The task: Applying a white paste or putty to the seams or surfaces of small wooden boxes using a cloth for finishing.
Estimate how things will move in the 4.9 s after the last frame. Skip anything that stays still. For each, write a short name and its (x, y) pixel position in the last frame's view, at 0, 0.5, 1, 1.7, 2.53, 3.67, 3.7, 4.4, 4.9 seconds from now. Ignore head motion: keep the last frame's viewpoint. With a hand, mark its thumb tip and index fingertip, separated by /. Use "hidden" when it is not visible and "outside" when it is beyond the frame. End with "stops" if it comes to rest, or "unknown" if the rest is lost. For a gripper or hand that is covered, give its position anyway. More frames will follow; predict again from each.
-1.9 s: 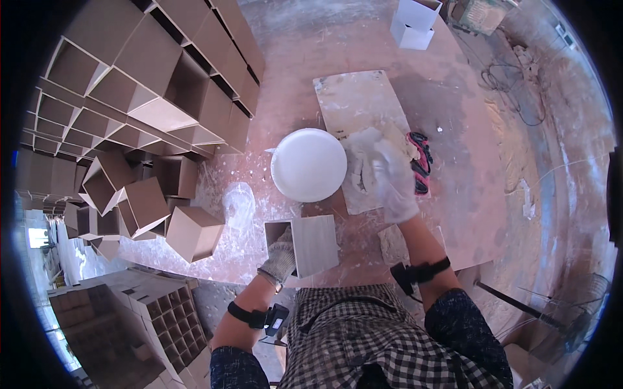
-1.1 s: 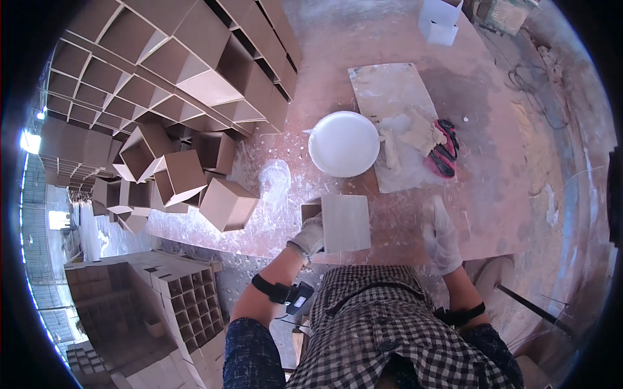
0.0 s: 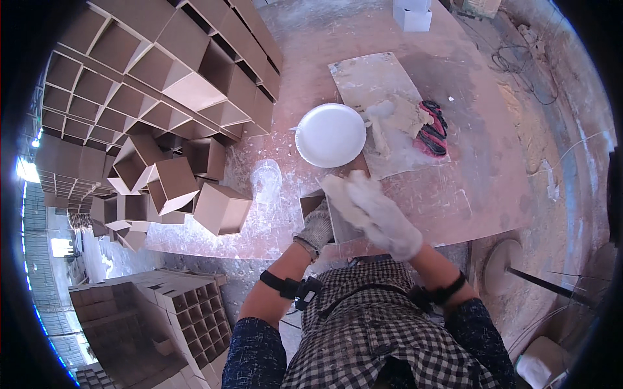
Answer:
folded beige cloth: (345, 199) (360, 272) (351, 204) (358, 196) (361, 274) (354, 208) (354, 228) (391, 254) (358, 218)
left hand: (339, 204)/(343, 195) (341, 218)/(339, 205) (344, 219)/(342, 202) (346, 216)/(342, 198) (343, 219)/(340, 204) (360, 234)/(358, 212) (359, 238)/(359, 214) (353, 227)/(344, 209) (351, 222)/(345, 208)
right hand: (367, 223)/(355, 186) (370, 287)/(357, 269) (355, 214)/(363, 169) (358, 205)/(350, 181) (360, 273)/(343, 259) (353, 225)/(340, 206) (351, 233)/(337, 218) (384, 261)/(374, 241) (357, 235)/(346, 207)

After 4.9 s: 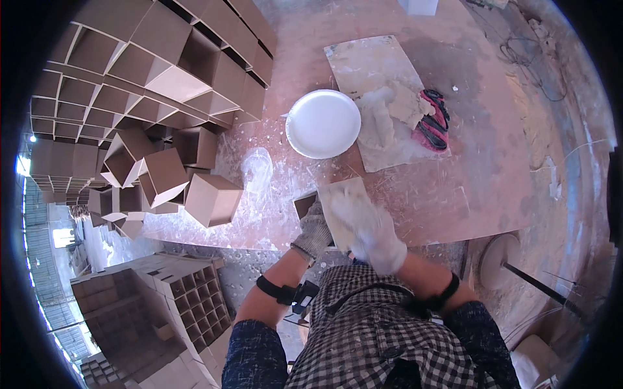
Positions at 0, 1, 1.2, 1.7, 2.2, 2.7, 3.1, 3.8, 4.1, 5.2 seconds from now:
white-coated open wooden box: (333, 210) (345, 221) (342, 223) (342, 222) (340, 220) (332, 217) (338, 216) (341, 205) (340, 208) (341, 200)
folded beige cloth: (348, 216) (363, 255) (385, 266) (370, 278) (376, 270) (355, 212) (397, 262) (362, 178) (368, 234) (346, 202)
left hand: (344, 213)/(338, 198) (339, 203)/(350, 200) (338, 209)/(345, 203) (333, 203)/(342, 200) (333, 204)/(341, 198) (339, 204)/(347, 194) (335, 209)/(341, 202) (338, 191)/(343, 185) (334, 194)/(341, 190) (345, 194)/(354, 186)
right hand: (347, 232)/(335, 204) (357, 256)/(351, 242) (378, 268)/(366, 248) (367, 278)/(358, 254) (377, 269)/(370, 254) (354, 231)/(349, 202) (387, 273)/(386, 253) (367, 190)/(363, 161) (368, 244)/(362, 219) (348, 226)/(338, 195)

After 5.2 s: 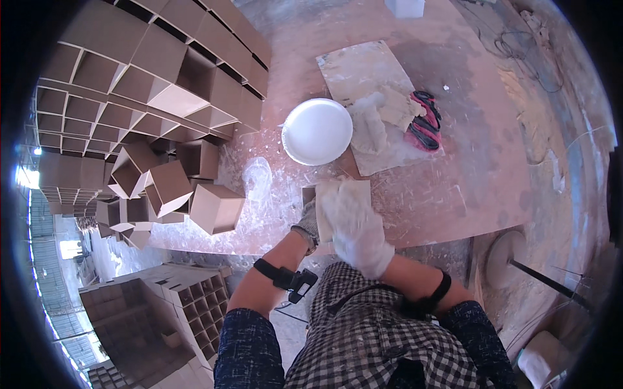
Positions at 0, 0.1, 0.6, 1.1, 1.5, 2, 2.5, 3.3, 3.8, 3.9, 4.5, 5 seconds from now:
white-coated open wooden box: (337, 206) (339, 209) (333, 209) (314, 178) (274, 153) (371, 76) (368, 71) (340, 110) (354, 73) (367, 67) (414, 20) outside
folded beige cloth: (337, 207) (346, 254) (361, 218) (438, 235) (426, 178) (505, 71) (534, 106) (488, 61) (485, 107) (488, 100) (512, 121) (509, 126)
left hand: (339, 200)/(348, 191) (333, 206)/(340, 196) (333, 199)/(339, 191) (301, 165)/(319, 157) (244, 141)/(260, 120) (359, 72)/(366, 60) (360, 66)/(368, 55) (341, 124)/(351, 110) (361, 84)/(368, 72) (375, 72)/(382, 63) (444, 23)/(437, 20) outside
right hand: (341, 230)/(327, 202) (344, 262)/(329, 240) (361, 231)/(357, 204) (437, 245)/(437, 220) (428, 179)/(421, 156) (507, 70)/(492, 49) (524, 113)/(519, 81) (487, 72)/(495, 45) (493, 110)/(474, 90) (499, 106)/(480, 89) (519, 124)/(503, 115) (515, 129)/(503, 119)

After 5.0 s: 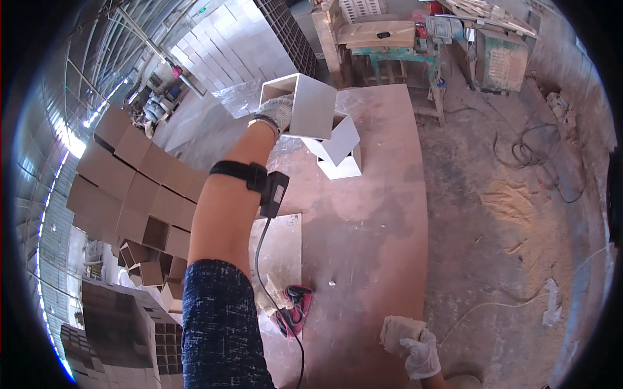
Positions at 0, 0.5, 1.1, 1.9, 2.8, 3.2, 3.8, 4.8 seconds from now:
white-coated open wooden box: (300, 106) (314, 110) stops
folded beige cloth: (401, 336) (397, 336) (396, 337) (374, 140) (348, 126) (363, 147) (361, 253) (241, 363)
left hand: (303, 111)/(301, 102) (316, 104)/(315, 98) (332, 92)/(318, 89) (317, 99)/(312, 102) (315, 103)/(308, 103) (314, 98)/(311, 105) (290, 104)/(295, 105) (228, 364)/(235, 358)
right hand: (404, 342)/(402, 325) (401, 342)/(399, 328) (399, 343)/(398, 329) (381, 145)/(382, 125) (341, 134)/(341, 127) (356, 156)/(358, 150) (362, 261)/(361, 243) (292, 386)/(301, 372)

